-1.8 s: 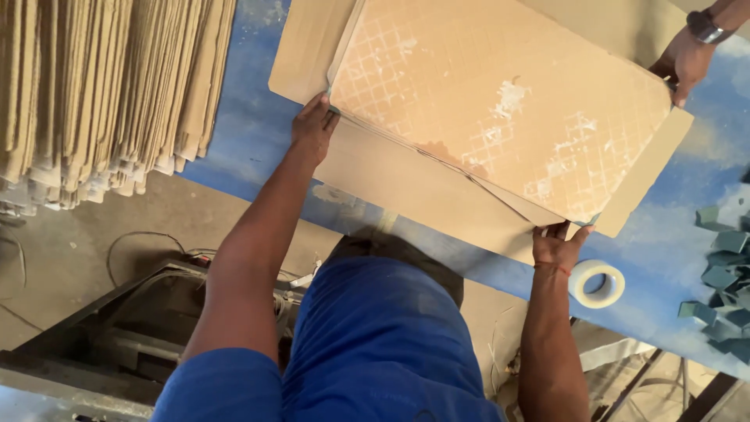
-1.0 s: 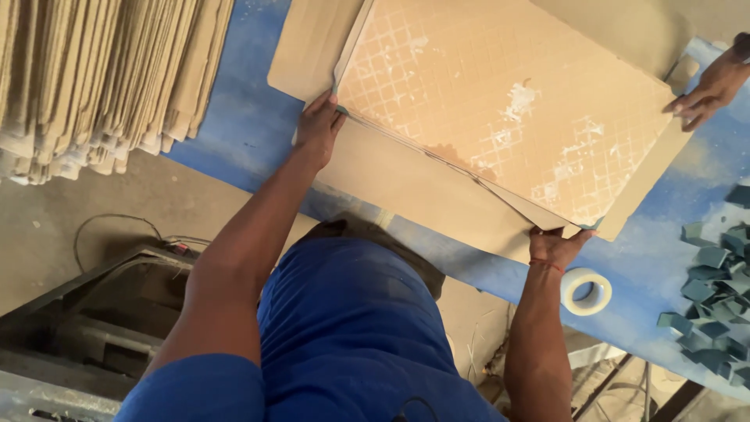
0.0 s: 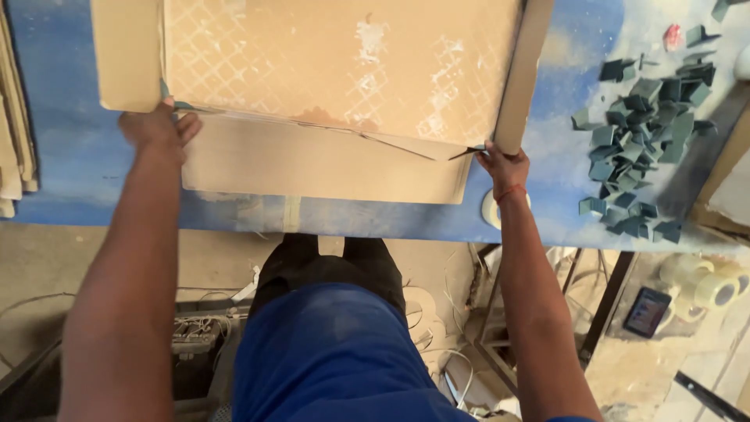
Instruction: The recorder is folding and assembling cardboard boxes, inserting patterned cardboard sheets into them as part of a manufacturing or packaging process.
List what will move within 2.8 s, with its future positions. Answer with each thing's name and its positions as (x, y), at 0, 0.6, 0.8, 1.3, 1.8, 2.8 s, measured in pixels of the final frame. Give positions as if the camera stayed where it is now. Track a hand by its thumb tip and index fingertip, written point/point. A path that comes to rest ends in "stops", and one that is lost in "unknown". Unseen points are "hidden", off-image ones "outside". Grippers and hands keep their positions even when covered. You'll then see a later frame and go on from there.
yellow cardboard box with patterned sheets: (334, 59) (354, 68) (355, 66) (358, 54) (355, 38) (360, 19)
left hand: (173, 104)/(159, 93) (258, 103)/(197, 82) (263, 103)/(201, 86) (277, 133)/(214, 83) (228, 107)/(217, 67) (228, 86)/(169, 13)
right hand: (486, 144)/(491, 143) (475, 147)/(480, 128) (473, 160)/(468, 147) (464, 167)/(466, 159) (472, 144)/(479, 133) (473, 121)/(470, 115)

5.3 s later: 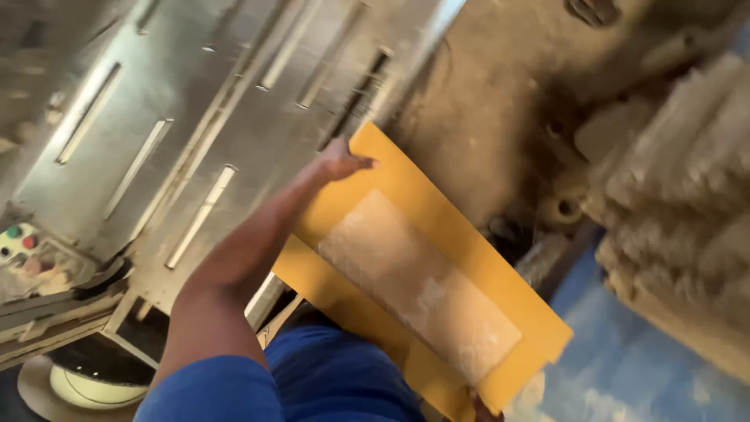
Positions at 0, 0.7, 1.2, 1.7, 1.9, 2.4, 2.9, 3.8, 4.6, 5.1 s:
yellow cardboard box with patterned sheets: (420, 281) (352, 219) (330, 178) (318, 173) (310, 169) (323, 170) (321, 168) (322, 164) (317, 165) (309, 165)
left hand: (376, 167)/(363, 159) (320, 120)/(333, 107) (319, 111)/(317, 74) (259, 197)/(301, 113) (255, 191)/(298, 109) (287, 148)/(315, 111) (278, 148)/(311, 112) (281, 150)/(309, 112) (271, 152)/(307, 110) (266, 187)/(297, 106)

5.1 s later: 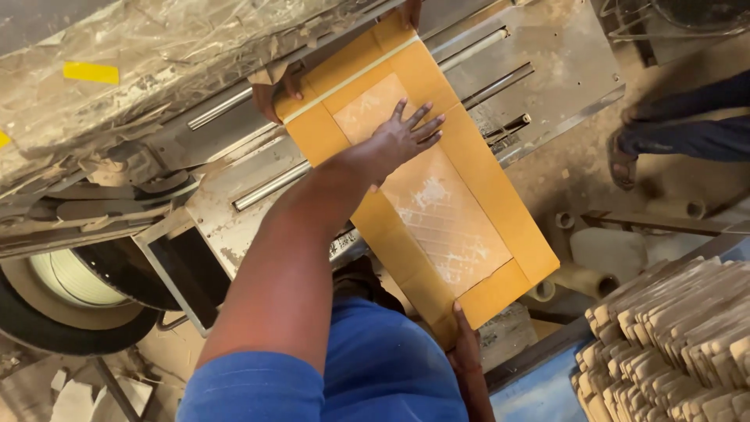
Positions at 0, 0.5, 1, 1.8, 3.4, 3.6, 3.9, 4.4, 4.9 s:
yellow cardboard box with patterned sheets: (422, 185) (420, 189) (419, 183) (417, 175) (411, 165) (412, 165) (413, 170) stops
left hand: (376, 186)/(444, 131) (425, 125)/(389, 78) (387, 84)/(385, 81) (384, 74)/(383, 71) unknown
right hand: (458, 306)/(448, 297) (457, 323)/(450, 314) (462, 314)/(452, 306) (459, 308)/(451, 296) (455, 300)/(451, 289) (456, 301)/(453, 290) (455, 303)/(445, 296) (453, 299)/(451, 288) (453, 298)/(453, 288)

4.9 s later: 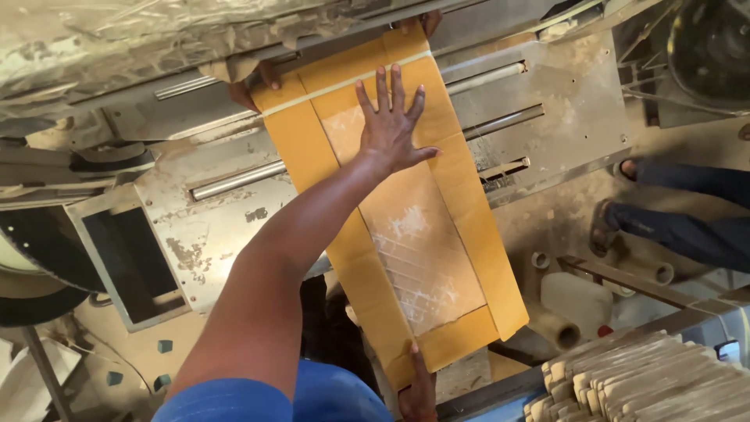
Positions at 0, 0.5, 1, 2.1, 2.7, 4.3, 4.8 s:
yellow cardboard box with patterned sheets: (398, 205) (386, 203) (366, 139) (372, 138) (369, 145) hidden hidden
left hand: (439, 155)/(422, 86) (435, 154)/(426, 85) (435, 99)/(429, 47) (469, 201)/(473, 145) (459, 223)/(465, 156) (474, 274)/(487, 258) outside
right hand: (415, 348)/(418, 335) (384, 347)/(391, 339) (369, 270)/(403, 272) (356, 253)/(412, 246) (359, 252)/(400, 240) outside outside

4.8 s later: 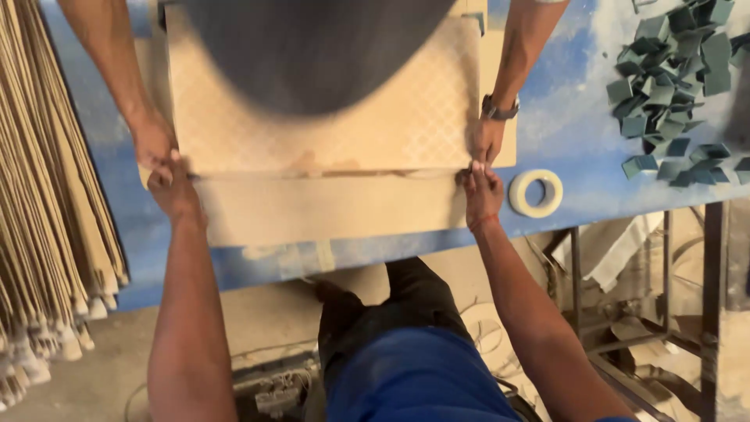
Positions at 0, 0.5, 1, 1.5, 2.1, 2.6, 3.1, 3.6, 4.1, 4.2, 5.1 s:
yellow cardboard box with patterned sheets: (328, 123) (330, 104) (339, 95) (352, 98) (353, 101) (345, 106) (338, 97) (338, 99) (326, 97) (337, 95) (355, 93)
left hand: (182, 154)/(153, 166) (193, 165)/(179, 162) (187, 167)/(187, 165) (192, 158)/(196, 159) (194, 162)/(200, 159) (203, 170)/(204, 170) (212, 181)/(152, 203) (211, 175)/(200, 174) (201, 178)/(192, 168) (217, 176)/(199, 151) (279, 172)/(238, 152)
right hand: (477, 166)/(487, 166) (475, 161)/(482, 160) (488, 160)/(484, 160) (496, 158)/(492, 149) (502, 149)/(481, 146) (499, 154)/(498, 153) (497, 152)/(505, 151) (494, 151)/(502, 145) (484, 168)/(480, 139) (483, 164)/(472, 135) (465, 189)/(470, 178)

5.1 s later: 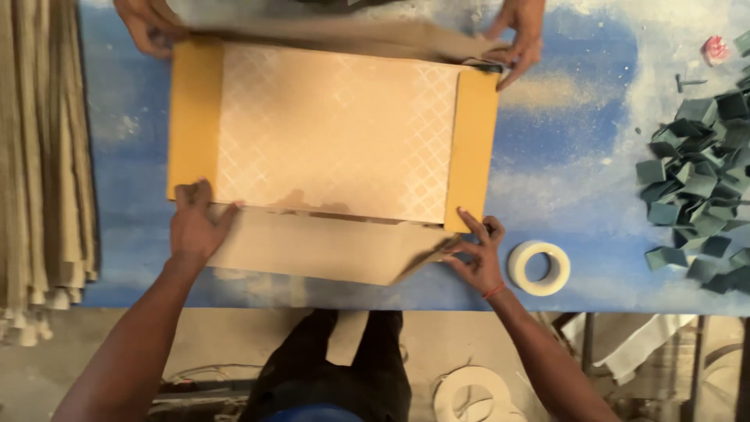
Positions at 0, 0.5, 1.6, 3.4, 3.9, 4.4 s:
yellow cardboard box with patterned sheets: (334, 138) (336, 149) (326, 141) outside outside outside
left hand: (240, 207)/(202, 179) (208, 207)/(204, 199) (248, 68)/(234, 36) outside outside outside
right hand: (440, 260)/(448, 249) (464, 231)/(466, 221) (439, 205)/(460, 182) unknown

